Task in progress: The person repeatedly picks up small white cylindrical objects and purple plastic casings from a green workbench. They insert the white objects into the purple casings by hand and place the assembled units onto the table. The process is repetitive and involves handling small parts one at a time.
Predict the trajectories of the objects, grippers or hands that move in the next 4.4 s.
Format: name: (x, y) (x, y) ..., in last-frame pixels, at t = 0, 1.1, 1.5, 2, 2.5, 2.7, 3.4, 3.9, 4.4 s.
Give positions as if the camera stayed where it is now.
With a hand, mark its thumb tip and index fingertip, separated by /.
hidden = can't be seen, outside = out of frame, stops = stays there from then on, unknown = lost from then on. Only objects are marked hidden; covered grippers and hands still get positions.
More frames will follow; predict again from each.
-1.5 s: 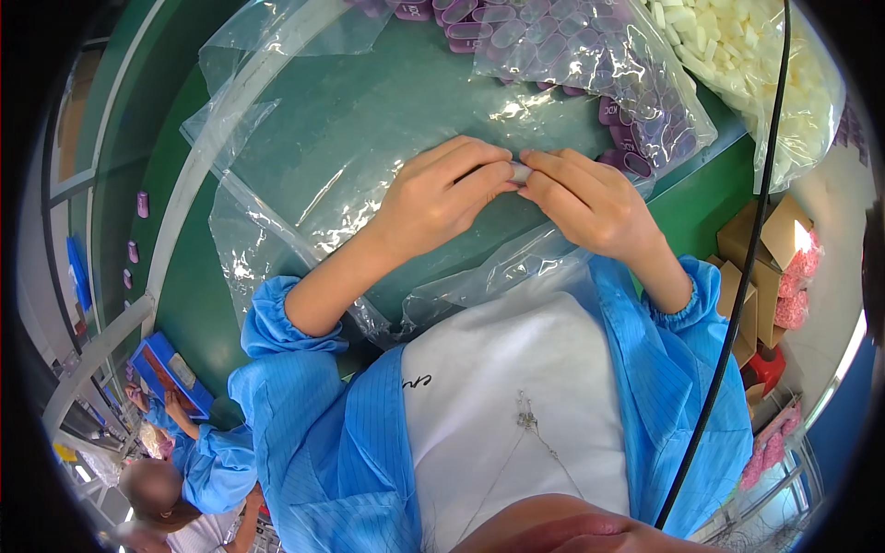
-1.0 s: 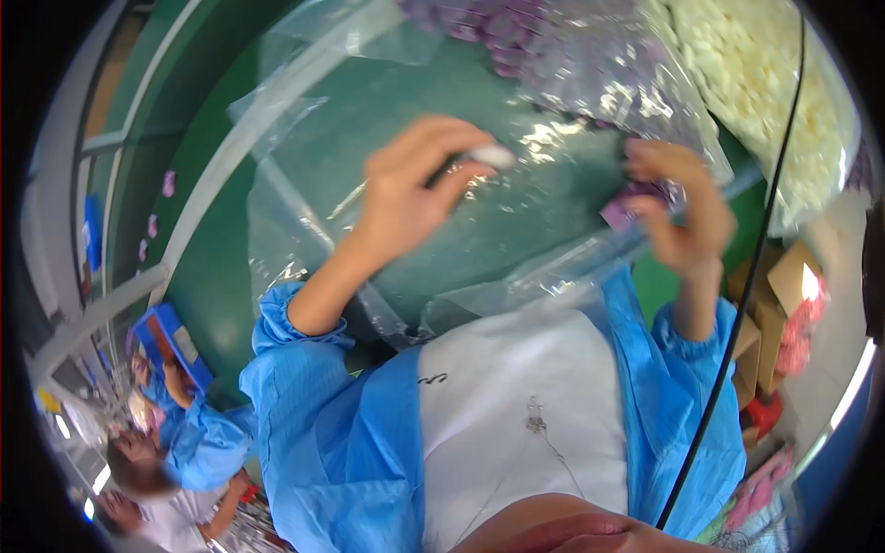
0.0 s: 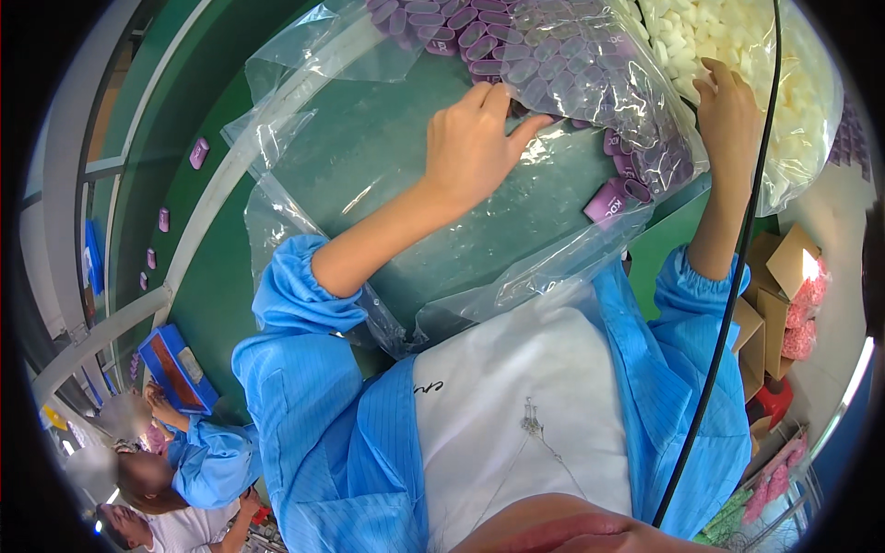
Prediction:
purple plastic casing: (516, 108) (484, 193) (486, 193) (492, 189) (491, 185) (248, 110) (195, 160) stops
purple plastic casing: hidden hidden hidden hidden hidden hidden (481, 72) (469, 164) (446, 176)
purple plastic casing: hidden hidden hidden hidden hidden hidden hidden (472, 147) (492, 154)
small white insert: hidden (487, 190) (494, 193) (492, 195) (490, 192) (238, 104) (192, 158) stops
small white insert: hidden hidden hidden hidden hidden hidden (668, 66) (516, 163) (449, 177)
left hand: (531, 123)/(507, 102) (494, 203)/(493, 180) (492, 206)/(492, 182) (482, 209)/(491, 197) (457, 204)/(449, 186) (229, 129)/(218, 118) (478, 89)/(470, 63) (461, 183)/(458, 155) (479, 195)/(473, 150)
right hand: (699, 76)/(704, 62) (513, 201)/(502, 187) (533, 207)/(516, 188) (533, 211)/(519, 194) (549, 201)/(536, 181) (685, 89)/(686, 77) (672, 72)/(676, 64) (519, 194)/(518, 174) (501, 199)/(488, 181)

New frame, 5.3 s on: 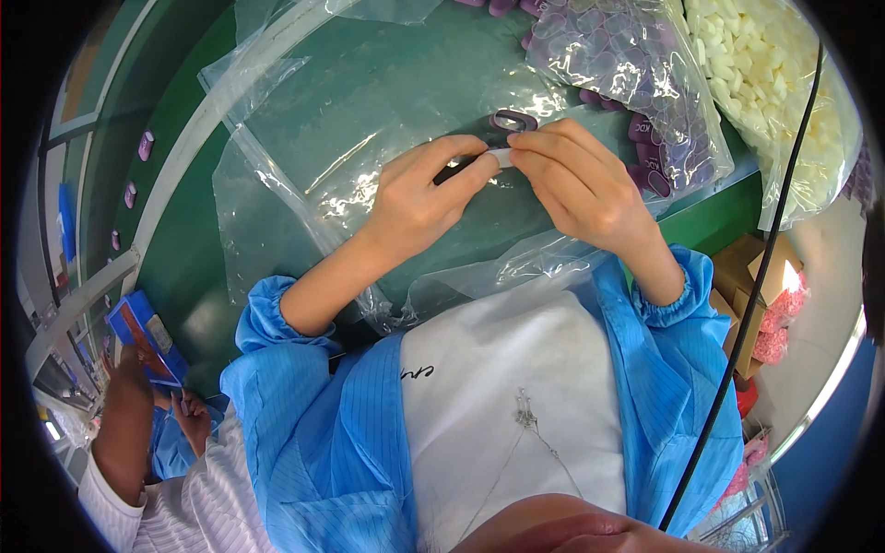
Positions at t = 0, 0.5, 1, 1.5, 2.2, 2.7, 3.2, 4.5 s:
purple plastic casing: (495, 152) (504, 155) (178, 78) (170, 96) (152, 111) stops
purple plastic casing: (513, 122) (513, 122) (513, 122) (513, 122) (515, 144) (503, 151) (502, 152) (527, 154)
small white insert: (501, 158) (506, 160) (166, 76) (162, 93) (149, 108) stops
small white insert: hidden hidden hidden hidden (719, 44) (512, 149) (505, 149) (530, 159)
left hand: (483, 173)/(495, 161) (483, 174)/(489, 159) (179, 93)/(165, 86) (170, 83)/(178, 57) (506, 160)/(508, 131) (511, 164)/(513, 135) (512, 166)/(516, 139) (514, 178)/(513, 156)
right hand: (532, 176)/(526, 151) (533, 180)/(527, 157) (721, 80)/(726, 68) (690, 46)/(696, 40) (695, 33)/(697, 25) (530, 170)/(518, 147) (520, 161)/(532, 164) (543, 182)/(545, 168)

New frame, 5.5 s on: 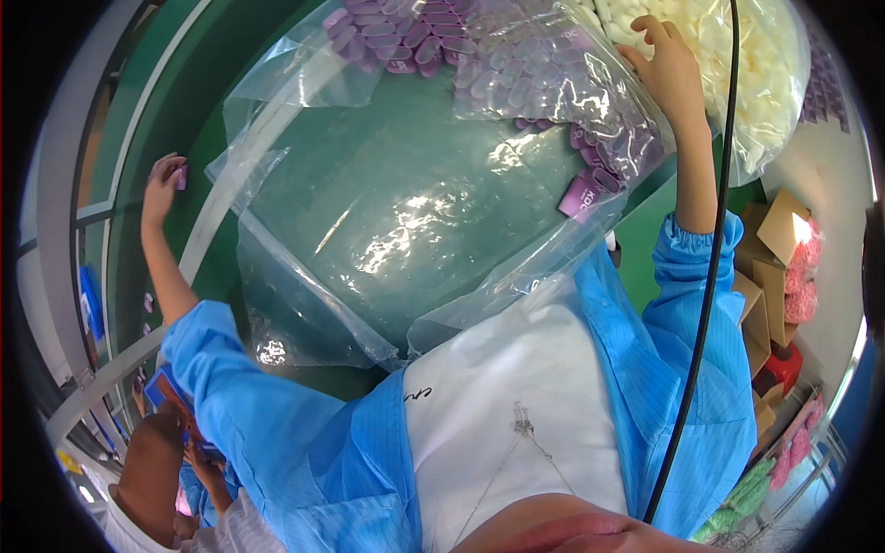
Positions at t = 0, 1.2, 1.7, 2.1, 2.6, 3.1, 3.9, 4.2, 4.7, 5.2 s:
purple plastic casing: (180, 177) (157, 238) stops
purple plastic casing: hidden (439, 154) (441, 201) (432, 206) (438, 203) (374, 155) (148, 250) stops
purple plastic casing: hidden hidden hidden hidden hidden hidden (449, 56) (416, 96) (471, 191) (473, 193)
small white insert: (174, 176) (163, 219) stops
small white insert: hidden (503, 166) (443, 200) (433, 204) (443, 201) (373, 151) (146, 249) stops
small white insert: hidden hidden hidden hidden hidden hidden (625, 47) (635, 47) (474, 188) (478, 192)
left hand: (173, 170)/(177, 156) (432, 166)/(436, 145) (471, 211)/(467, 187) (471, 211)/(469, 189) (471, 213)/(471, 189) (369, 179)/(365, 153) (441, 66)/(444, 46) (418, 116)/(406, 102) (475, 202)/(472, 173) (478, 202)/(471, 173)
right hand: (625, 42)/(636, 28) (539, 167)/(536, 153) (496, 207)/(485, 191) (493, 218)/(475, 196) (508, 211)/(487, 188) (550, 168)/(551, 151) (624, 53)/(629, 52) (643, 54)/(648, 47) (497, 206)/(484, 189) (507, 210)/(485, 184)

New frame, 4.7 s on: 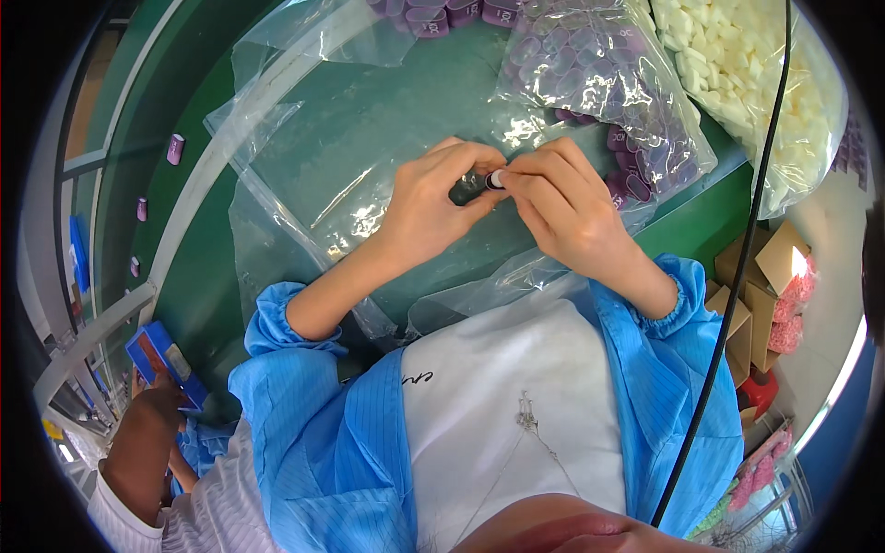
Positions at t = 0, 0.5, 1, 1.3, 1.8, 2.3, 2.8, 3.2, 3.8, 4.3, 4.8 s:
purple plastic casing: (492, 180) (493, 183) (499, 183) (502, 186) (498, 187) (162, 118) (523, 106) (563, 190) (585, 200) (581, 198) (428, 97)
small white insert: (498, 178) (500, 183) (503, 183) (504, 186) (501, 188) (156, 118) (239, 114) (543, 178) (584, 199) (573, 196) hidden
left hand: (494, 192)/(497, 162) (497, 192)/(496, 161) (499, 195)/(499, 166) (501, 198)/(501, 171) (499, 199)/(496, 173) (163, 113)/(159, 98) (482, 103)/(476, 69) (547, 227)/(531, 132) (570, 235)/(579, 196) (565, 224)/(574, 184) (389, 118)/(343, 75)
right hand: (519, 201)/(510, 182) (529, 207)/(512, 177) (542, 205)/(531, 184) (537, 205)/(537, 194) (532, 206)/(516, 183) (709, 98)/(715, 95) (526, 148)/(546, 76) (537, 234)/(551, 191) (607, 223)/(554, 202) (596, 211)/(563, 195) (580, 172)/(557, 140)

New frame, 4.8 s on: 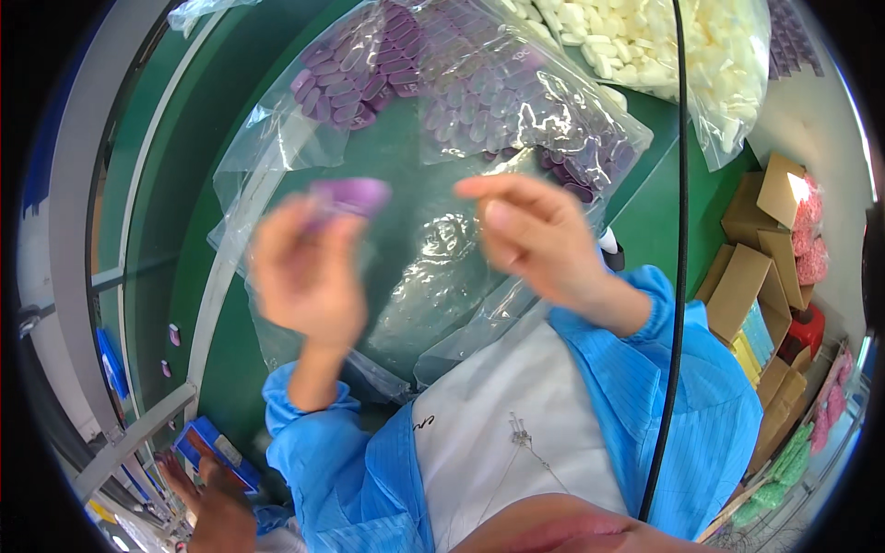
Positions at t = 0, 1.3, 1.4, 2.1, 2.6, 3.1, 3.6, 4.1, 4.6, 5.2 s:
purple plastic casing: (347, 199) (202, 282) stops
purple plastic casing: hidden (355, 121) (353, 127) (447, 234) (451, 232) (449, 235) (447, 235) (177, 243) (200, 280) (200, 280)
small white insert: hidden (535, 102) (524, 126) (444, 234) (453, 232) (453, 234) (448, 236) (173, 235) (197, 279) (197, 279)
left hand: (339, 216)/(293, 196) (358, 125)/(345, 116) (351, 134)/(337, 129) (470, 238)/(459, 217) (472, 241)/(458, 218) (470, 243)/(459, 219) (468, 241)/(456, 222) (179, 240)/(169, 223) (304, 176)/(297, 165) (566, 205)/(544, 187)
right hand: (497, 207)/(472, 187) (530, 109)/(544, 94) (516, 139)/(528, 119) (475, 237)/(457, 228) (486, 236)/(465, 220) (486, 235)/(462, 221) (487, 242)/(453, 226) (618, 36)/(614, 26) (611, 25)/(622, 14) (607, 54)/(612, 54)

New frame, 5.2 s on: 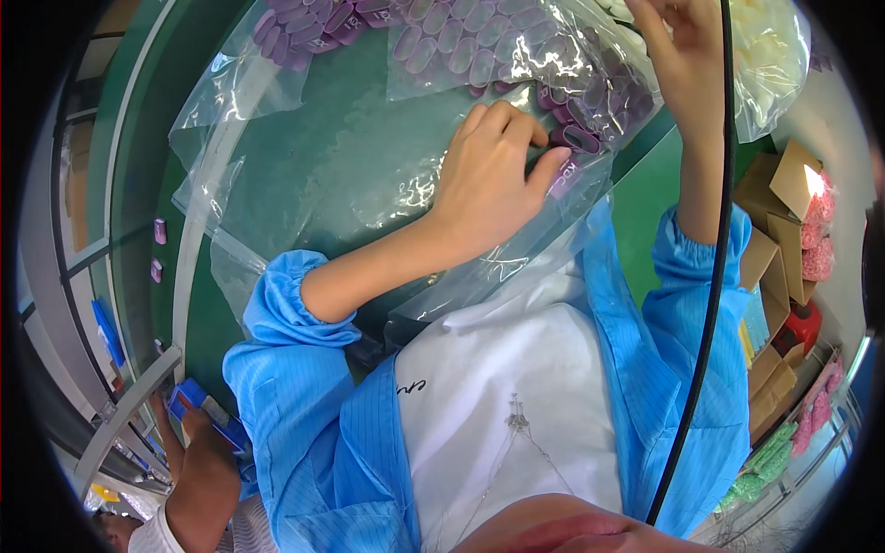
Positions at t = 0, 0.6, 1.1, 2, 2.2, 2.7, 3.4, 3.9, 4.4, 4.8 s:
purple plastic casing: (563, 176) (563, 176) (558, 188) (460, 112) (460, 112) (460, 112) (460, 121) (454, 163) (463, 165) (454, 167)
small white insert: hidden (617, 99) (619, 90) (638, 76) (602, 32) (567, 88) (516, 171) (508, 160) (466, 168) (459, 165)
clear plastic bag of purple casings: (514, 48) (514, 48) (514, 48) (540, 35) (550, 0) (614, 17) (580, 44) stops
left hand: (566, 172)/(541, 148) (587, 214)/(578, 164) (544, 184)/(556, 157) (460, 47)/(467, 26) outside (584, 36)/(590, 14) (471, 134)/(461, 100) (455, 182)/(456, 147) (465, 185)/(464, 151) (466, 184)/(462, 153)
right hand: outside (623, 111)/(626, 97) (621, 105)/(625, 93) (612, 96)/(610, 77) (566, 40)/(585, 32) (639, 22)/(649, 46) (520, 182)/(509, 157) (513, 177)/(508, 162) (489, 175)/(475, 159) (476, 180)/(460, 161)

